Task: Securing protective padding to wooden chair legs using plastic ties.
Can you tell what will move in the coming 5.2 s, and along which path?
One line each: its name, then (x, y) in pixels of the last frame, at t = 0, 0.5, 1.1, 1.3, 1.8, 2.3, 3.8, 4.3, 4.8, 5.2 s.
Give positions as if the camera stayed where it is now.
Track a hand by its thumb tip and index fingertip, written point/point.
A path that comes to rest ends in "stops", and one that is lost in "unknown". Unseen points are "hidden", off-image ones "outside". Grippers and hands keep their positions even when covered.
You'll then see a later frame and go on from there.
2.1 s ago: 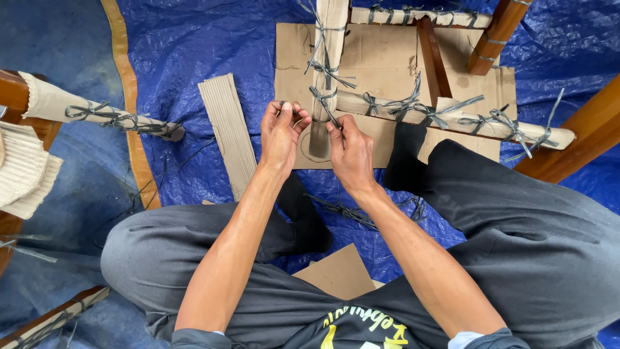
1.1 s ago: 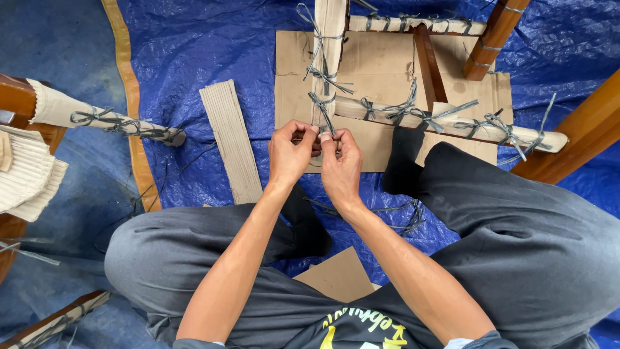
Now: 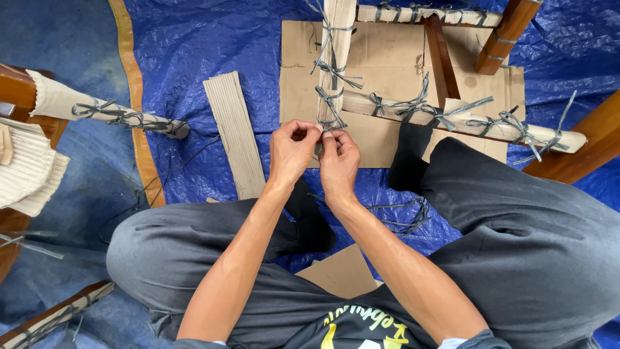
grey plastic tie: (325, 127) (327, 124) (325, 130) (329, 139) stops
grey plastic tie: hidden hidden hidden hidden hidden hidden (241, 143) (302, 164) (333, 128) (301, 120)
bundle of grey plastic ties: (389, 216) (389, 216) (389, 216) (389, 216) (367, 241) (349, 220) (393, 231) (401, 233) stops
left hand: (317, 126)/(317, 129) (320, 132)/(318, 119) (307, 120)/(306, 116) (301, 121)/(298, 115) (283, 133)/(284, 128) (306, 160)/(303, 163) (200, 116)/(224, 132) (290, 139)/(298, 156) (301, 131)/(309, 134) (309, 119)/(317, 126)
right hand: (326, 133)/(320, 139) (328, 127)/(323, 138) (346, 131)/(340, 136) (364, 157)/(366, 162) (337, 222)/(339, 212) (319, 195)/(323, 190) (356, 206)/(360, 198) (314, 181)/(311, 190) (350, 132)/(345, 134) (342, 144)/(335, 133)

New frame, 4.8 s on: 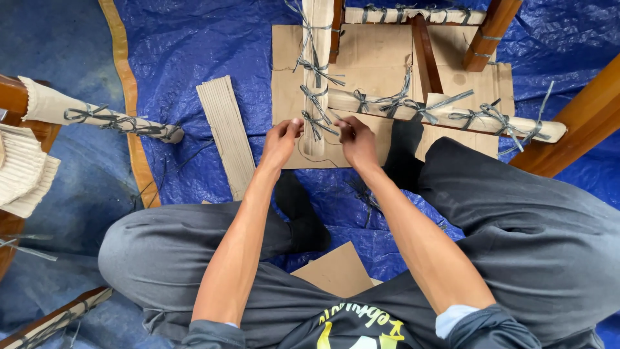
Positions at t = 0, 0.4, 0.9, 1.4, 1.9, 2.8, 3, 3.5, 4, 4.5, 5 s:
grey plastic tie: (327, 116) (295, 108) (299, 113) (303, 136) (305, 136) (306, 143) (311, 141) (304, 137) (314, 141) (315, 134) (306, 131)
left hand: (296, 119)/(304, 123) (304, 108)/(311, 114) (291, 110)/(297, 106) (303, 133)/(302, 129) (305, 133)/(302, 129) (312, 146)/(308, 140) (313, 143)/(309, 139) (303, 142)/(309, 133) (312, 130)/(308, 142) (286, 119)/(291, 121) (265, 109)/(266, 112)
right hand: (345, 120)/(339, 123) (335, 130)/(329, 120) (331, 141)/(332, 145) (321, 142)/(326, 142) (318, 149)/(322, 140) (314, 145)/(308, 129) (312, 144)/(309, 135) (313, 146)/(309, 136) (314, 149)/(318, 143) (326, 140)/(330, 143) (338, 139)/(343, 139)

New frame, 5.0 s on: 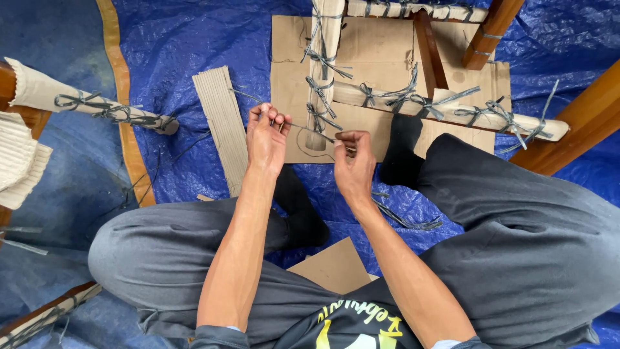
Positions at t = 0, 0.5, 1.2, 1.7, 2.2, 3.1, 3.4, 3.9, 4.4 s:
grey plastic tie: (308, 129) (318, 133) (318, 140) (319, 137) (317, 140) (317, 133) stops
left hand: (266, 105)/(267, 108) (282, 103)/(283, 109) (314, 131)/(313, 133) (315, 135)/(315, 129) (314, 134)/(314, 128) (311, 134)/(311, 130) stops
right hand: (341, 139)/(345, 138) (328, 141)/(329, 147) (323, 143)/(317, 146) (321, 146)/(325, 145) (322, 142)/(317, 144) (325, 135)/(328, 134) (316, 145)/(321, 144) (320, 130)/(328, 131) (319, 135)/(317, 130)

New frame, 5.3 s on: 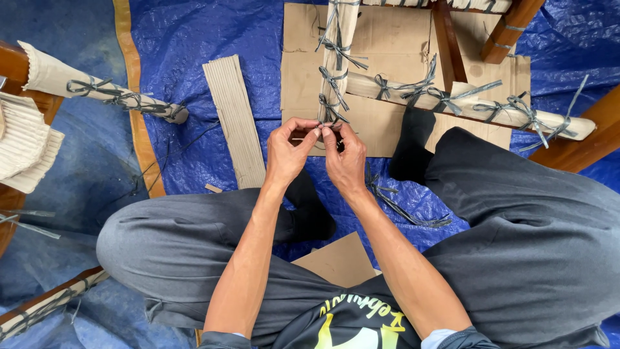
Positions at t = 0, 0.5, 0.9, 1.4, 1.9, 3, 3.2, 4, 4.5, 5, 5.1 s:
grey plastic tie: hidden hidden hidden hidden hidden hidden hidden (358, 168) (354, 130) (349, 139) (342, 143)
bundle of grey plastic ties: (396, 207) (396, 207) (396, 207) (396, 207) (392, 203) (334, 175) (333, 169) (310, 158) (314, 164) (313, 161) (311, 159)
left hand: (317, 129)/(317, 124) (305, 121)/(303, 120) (298, 119)/(298, 117) (285, 119)/(288, 116) (289, 126)/(291, 121) (315, 145)/(314, 149) (314, 144)/(313, 150) (275, 137)/(276, 142) (295, 136)/(289, 128) (294, 151)/(284, 146) (290, 149)/(278, 146)
right hand: (326, 128)/(326, 128) (343, 128)/(338, 131) (348, 129)/(344, 130) (389, 178)/(392, 174) (365, 187)/(374, 177) (325, 173)/(325, 170) (315, 180)/(319, 171) (366, 161)/(359, 168) (356, 142)/(348, 141) (353, 150)/(348, 148) (347, 153)/(342, 152)

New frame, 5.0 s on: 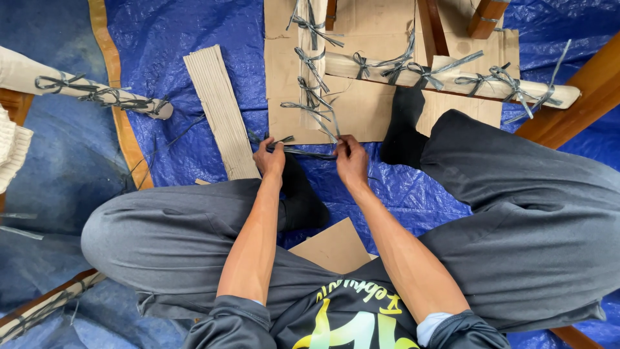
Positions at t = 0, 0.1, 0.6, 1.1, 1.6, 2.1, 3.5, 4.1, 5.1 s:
grey plastic tie: (336, 128) (329, 132) (328, 135) (331, 130) (341, 136) (331, 146) (331, 149) (330, 131) outside
bundle of grey plastic ties: (300, 152) (298, 150) (299, 149) (326, 153) (315, 159) stops
corrugated cardboard strip: (221, 111) (221, 111) (221, 111) (221, 111) (221, 111) (208, 115) (238, 99) (224, 86) outside
stack of corrugated cardboard strips: (221, 113) (221, 113) (221, 113) (221, 113) (221, 113) (210, 119) (235, 107) (279, 70) (279, 70)
left hand: (282, 143)/(272, 139) (278, 142)/(267, 138) (279, 138)/(268, 138) (316, 146)/(310, 136) (274, 147)/(266, 140) (240, 144)/(204, 154) (242, 139)/(235, 137) (249, 117)/(241, 114) (472, 182)/(459, 151)
right hand: (341, 139)/(336, 137) (335, 143)/(331, 141) (331, 146)/(326, 146) (335, 144)/(332, 143) (342, 152)/(337, 153) (333, 157)/(328, 158) (333, 160)/(328, 161) (331, 147)/(326, 146) (516, 200)/(499, 195)

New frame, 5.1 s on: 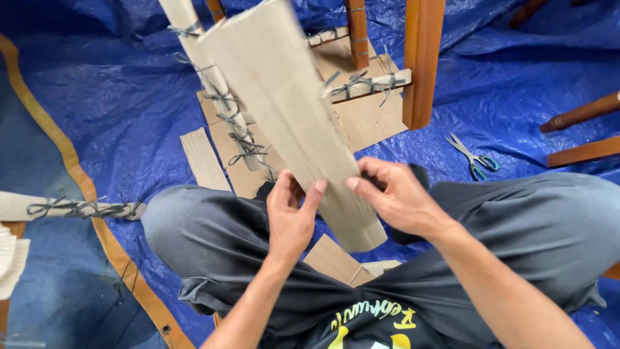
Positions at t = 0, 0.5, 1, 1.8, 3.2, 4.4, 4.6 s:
grey plastic tie: (390, 84) outside outside (435, 0) hidden hidden (433, 41)
corrugated cardboard strip: (295, 126) (446, 15) outside (408, 17) (406, 22) (409, 16) (409, 17)
left hand: (318, 181)/(308, 165) (438, 58)/(426, 52) (410, 40)/(395, 40) (395, 25)/(386, 31) (397, 25)/(388, 27) (399, 3)/outside (397, 9)/outside
right hand: (349, 181)/(343, 183) outside (423, 6)/outside (419, 15)/(421, 11) outside outside outside

